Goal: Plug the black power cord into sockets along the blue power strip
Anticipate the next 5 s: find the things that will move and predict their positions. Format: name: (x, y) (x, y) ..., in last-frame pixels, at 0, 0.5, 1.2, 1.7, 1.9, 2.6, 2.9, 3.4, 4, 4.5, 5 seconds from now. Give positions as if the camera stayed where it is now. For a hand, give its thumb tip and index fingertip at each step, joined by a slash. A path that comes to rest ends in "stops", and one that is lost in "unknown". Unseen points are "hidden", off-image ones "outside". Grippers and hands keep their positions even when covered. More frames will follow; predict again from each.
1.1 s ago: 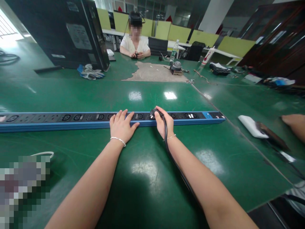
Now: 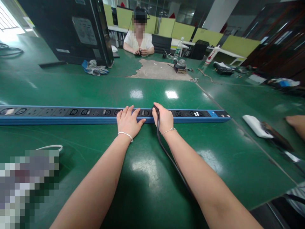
black power cord with plug: (156, 109) (155, 114) (157, 115) (156, 115) (156, 115) (121, 110) (122, 111) (125, 115) (115, 105) (89, 110) (89, 110)
left hand: (144, 119)/(139, 110) (144, 119)/(139, 110) (154, 117)/(160, 110) (154, 114)/(158, 111) (153, 114)/(157, 111) (123, 112)/(122, 106) (123, 112)/(124, 106) (124, 114)/(128, 111) (119, 107)/(115, 101) (95, 110)/(90, 104) (95, 112)/(92, 106)
right hand: (154, 109)/(152, 104) (154, 115)/(154, 107) (163, 126)/(160, 113) stops

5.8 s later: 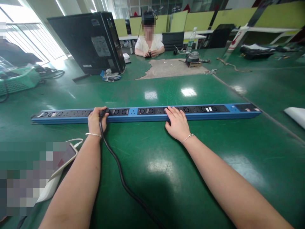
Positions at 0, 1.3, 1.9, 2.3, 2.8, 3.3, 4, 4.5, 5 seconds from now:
black power cord with plug: (103, 113) (130, 111) (131, 113) (145, 109) (157, 107) (159, 109) (159, 112) stops
left hand: (108, 114)/(106, 109) (134, 113)/(133, 107) (133, 113)/(134, 108) (147, 111)/(146, 104) (159, 109)/(158, 103) (161, 111)/(161, 106) (160, 116)/(161, 106) (157, 116)/(155, 107) (158, 116)/(155, 107)
right hand: (168, 122)/(165, 110) (168, 122)/(165, 110) (168, 121)/(166, 110) (171, 119)/(170, 108) (171, 119)/(170, 108) (171, 119)/(170, 108) (172, 118)/(170, 106) (159, 113)/(154, 106) (159, 112)/(155, 105)

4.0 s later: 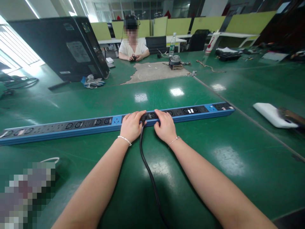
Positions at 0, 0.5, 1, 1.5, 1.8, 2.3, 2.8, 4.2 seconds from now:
black power cord with plug: (144, 118) (144, 120) (144, 119) (150, 103) (179, 108) (183, 111) (182, 114) (208, 107)
right hand: (158, 123)/(154, 111) (144, 119)/(139, 112) (143, 118)/(140, 112) (150, 106)/(146, 97) (179, 111)/(177, 104) (182, 111)/(180, 104) (179, 116)/(176, 108) (209, 107)/(208, 101)

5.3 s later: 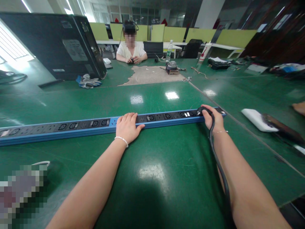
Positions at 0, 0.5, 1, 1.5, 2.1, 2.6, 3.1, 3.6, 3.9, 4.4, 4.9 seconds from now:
black power cord with plug: (203, 111) (201, 112) (201, 112) (211, 107) (214, 109) (208, 111) (216, 108) (202, 111) (202, 111) (201, 112) (181, 112)
right hand: (203, 111)/(201, 106) (200, 112)/(198, 107) (200, 114)/(199, 108) (214, 109)/(212, 104) (217, 109)/(216, 105) (209, 112)/(207, 107) (217, 109)/(216, 104) (204, 110)/(203, 106) (203, 111)/(202, 106) (201, 113)/(199, 108) (183, 111)/(181, 107)

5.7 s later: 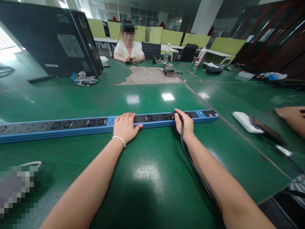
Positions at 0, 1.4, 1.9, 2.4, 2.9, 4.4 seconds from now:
black power cord with plug: (176, 115) (144, 117) (145, 115) (145, 113) (142, 117) (141, 120)
left hand: (141, 125)/(136, 114) (141, 125)/(135, 114) (140, 124)/(135, 114) (140, 124)/(135, 113) (139, 124)/(135, 112) (139, 120)/(143, 115)
right hand: (176, 115)/(174, 110) (143, 113)/(142, 110) (143, 114)/(142, 110) (141, 111)/(141, 109) (142, 116)/(142, 111) (146, 129)/(143, 116)

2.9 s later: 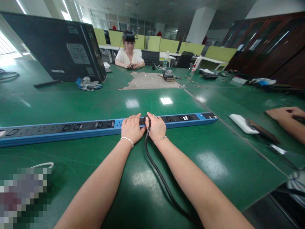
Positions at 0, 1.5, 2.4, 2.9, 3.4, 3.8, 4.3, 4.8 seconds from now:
black power cord with plug: (148, 120) (147, 123) (147, 122) (115, 111) (115, 122) (118, 124) (117, 124) (93, 115)
left hand: (144, 126)/(141, 114) (145, 122)/(148, 117) (144, 122)/(147, 117) (119, 113)/(117, 107) (118, 123)/(118, 117) (120, 126)/(119, 120) (122, 125)/(119, 119) (98, 117)/(93, 110)
right hand: (147, 118)/(147, 114) (151, 131)/(148, 119) (152, 128)/(149, 118) (151, 129)/(148, 119) (151, 129)/(148, 119) (151, 129)/(148, 119) (151, 131)/(145, 121) (151, 130)/(145, 121)

